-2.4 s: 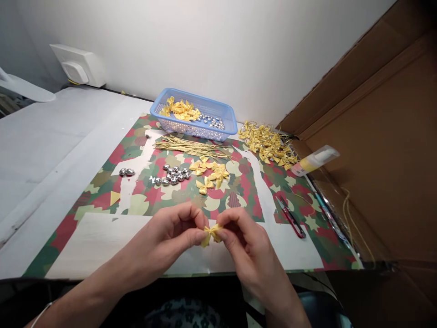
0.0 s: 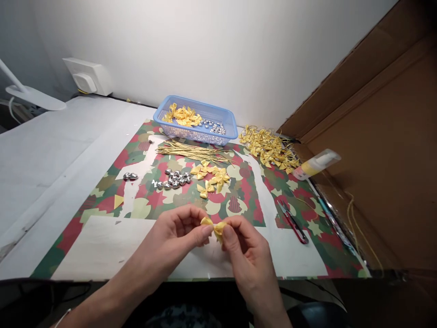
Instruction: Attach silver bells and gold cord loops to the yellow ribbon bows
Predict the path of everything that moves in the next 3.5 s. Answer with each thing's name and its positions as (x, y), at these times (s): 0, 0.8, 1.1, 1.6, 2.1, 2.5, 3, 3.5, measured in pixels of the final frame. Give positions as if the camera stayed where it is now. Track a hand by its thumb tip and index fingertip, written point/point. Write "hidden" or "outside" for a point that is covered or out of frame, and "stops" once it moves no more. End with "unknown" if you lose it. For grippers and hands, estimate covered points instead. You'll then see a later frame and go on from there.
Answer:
yellow ribbon bow: (214, 228) (208, 227) (210, 233) (212, 228) (204, 225) (233, 205) (207, 233) (208, 234)
left hand: (217, 223)/(209, 230) (209, 219)/(203, 226) (210, 215)/(206, 231) (211, 214)/(205, 235) (201, 211)/(198, 230) (196, 209)/(198, 208) (206, 228)/(200, 217) (208, 226)/(203, 209)
right hand: (225, 222)/(219, 234) (220, 218)/(215, 223) (213, 221)/(215, 239) (216, 219)/(214, 243) (208, 217)/(208, 234) (241, 195)/(241, 212) (212, 221)/(216, 243) (218, 224)/(214, 243)

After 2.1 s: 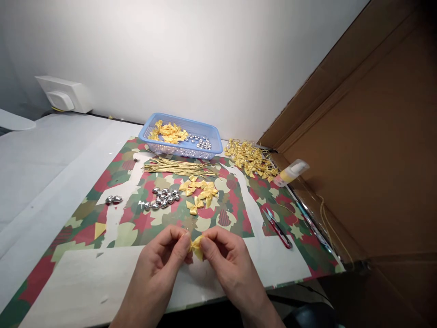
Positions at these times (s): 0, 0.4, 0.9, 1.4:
yellow ribbon bow: (196, 245) (223, 220) (200, 253) (200, 254)
left hand: (193, 231)/(190, 251) (188, 230)/(190, 227) (198, 248)/(191, 236) (200, 246)/(194, 227)
right hand: (200, 236)/(200, 254) (230, 210)/(231, 226) (204, 240)/(209, 263) (210, 242)/(207, 263)

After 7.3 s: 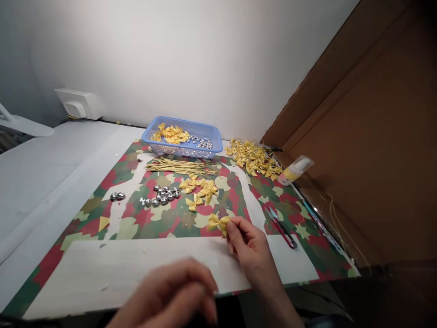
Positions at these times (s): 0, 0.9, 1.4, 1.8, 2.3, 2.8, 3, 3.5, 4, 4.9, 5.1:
yellow ribbon bow: (218, 224) (204, 241) (206, 243) (196, 235) (199, 236) (195, 235) (195, 236) (198, 234) (200, 236) (204, 244) (205, 244)
gold cord: (287, 207) (287, 207) (287, 207) (287, 207) (287, 207) (287, 207) (285, 197) (258, 217) (217, 247) stops
right hand: (225, 219)/(222, 234) (210, 231)/(208, 253) (212, 231)/(211, 254) (213, 230)/(209, 251) (214, 230)/(209, 254) (231, 223)/(226, 235) (280, 195)/(277, 195) (287, 193)/(290, 199) (221, 239)/(216, 246) (213, 245)/(207, 253) (215, 244)/(207, 252)

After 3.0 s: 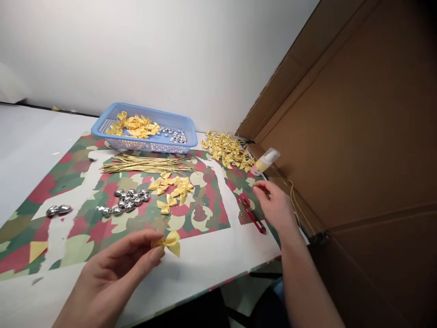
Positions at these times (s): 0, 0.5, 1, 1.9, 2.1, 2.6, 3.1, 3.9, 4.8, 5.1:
yellow ribbon bow: (169, 242) (170, 243) (170, 248) (176, 254) (177, 254) (176, 253) (177, 254) (178, 258) (174, 248) (173, 247)
gold cord: (255, 190) (232, 212) (190, 253) (189, 252) (189, 251) (188, 250) (188, 250) hidden (176, 262) hidden
left hand: (156, 252)/(154, 237) (166, 249)/(165, 242) (168, 250)/(166, 245) (168, 251)/(168, 253) (168, 251)/(168, 253) (168, 250)/(168, 252) (169, 250)/(169, 252) (170, 255)/(171, 256) (171, 248)/(173, 253) (170, 247)/(171, 251)
right hand: (251, 188)/(249, 188) (258, 185)/(260, 191) (195, 244)/(189, 253) (187, 251)/(180, 262) (189, 250)/(180, 261) (187, 249)/(180, 261) (187, 249)/(182, 261) (185, 250)/(179, 263) (190, 251)/(175, 251) (171, 274)/(156, 294)

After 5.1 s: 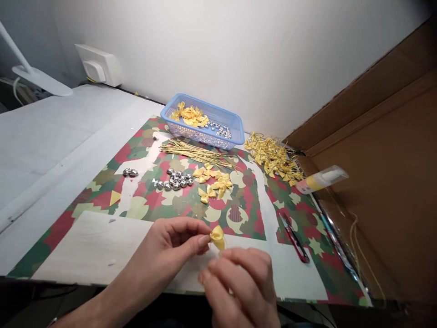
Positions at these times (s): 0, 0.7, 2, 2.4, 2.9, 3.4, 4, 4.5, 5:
yellow ribbon bow: (216, 237) (217, 235) (216, 235) (218, 242) (219, 249) stops
right hand: (215, 263)/(202, 276) (224, 246)/(213, 242) (222, 247)/(210, 245) (243, 235)/(234, 230) (224, 238)/(219, 253) (216, 244)/(209, 256) (223, 236)/(216, 254) (220, 242)/(212, 251) (223, 246)/(214, 252)

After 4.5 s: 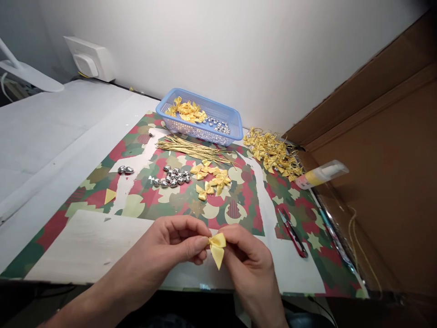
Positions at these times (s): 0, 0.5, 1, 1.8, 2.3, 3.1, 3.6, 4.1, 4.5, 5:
yellow ribbon bow: (216, 246) (217, 247) (216, 252) (212, 232) (212, 234) (218, 237) (216, 238) (205, 231) (210, 230) (215, 237)
gold cord: hidden hidden hidden (205, 241) (207, 250) (209, 265) (215, 266) (210, 253) (209, 263) (226, 254)
silver bell: (164, 182) (164, 182) (164, 182) (164, 182) (164, 182) (164, 182) (164, 182) (164, 182) (165, 181) (208, 242)
left hand: (214, 237)/(214, 242) (214, 238)/(214, 244) (213, 244)/(215, 249) (209, 231)/(213, 236) (208, 230)/(210, 231) (212, 236)/(215, 239) (213, 237)/(215, 240) (156, 181)/(166, 177) (167, 179)/(170, 184) (211, 246)/(210, 235)

